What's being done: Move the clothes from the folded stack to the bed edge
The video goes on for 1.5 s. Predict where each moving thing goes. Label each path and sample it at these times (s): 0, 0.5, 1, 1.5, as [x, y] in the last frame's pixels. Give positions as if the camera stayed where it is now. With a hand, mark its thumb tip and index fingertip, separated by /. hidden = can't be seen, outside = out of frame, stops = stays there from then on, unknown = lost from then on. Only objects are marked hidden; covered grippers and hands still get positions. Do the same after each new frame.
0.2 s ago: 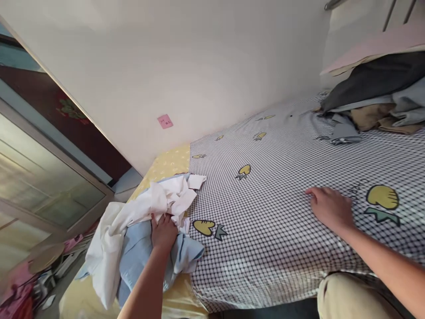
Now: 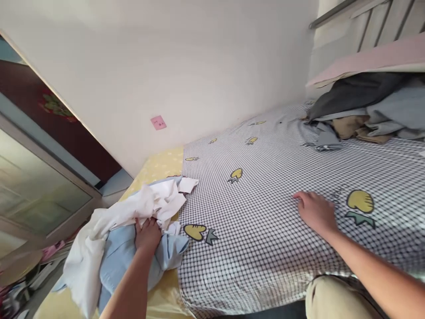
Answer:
pile of white and light blue clothes: [123, 237] [139, 245] [134, 243] [121, 244]
left hand: [159, 228]/[163, 222] [168, 243]/[177, 235] [184, 243]/[195, 233] [163, 220]/[167, 215]

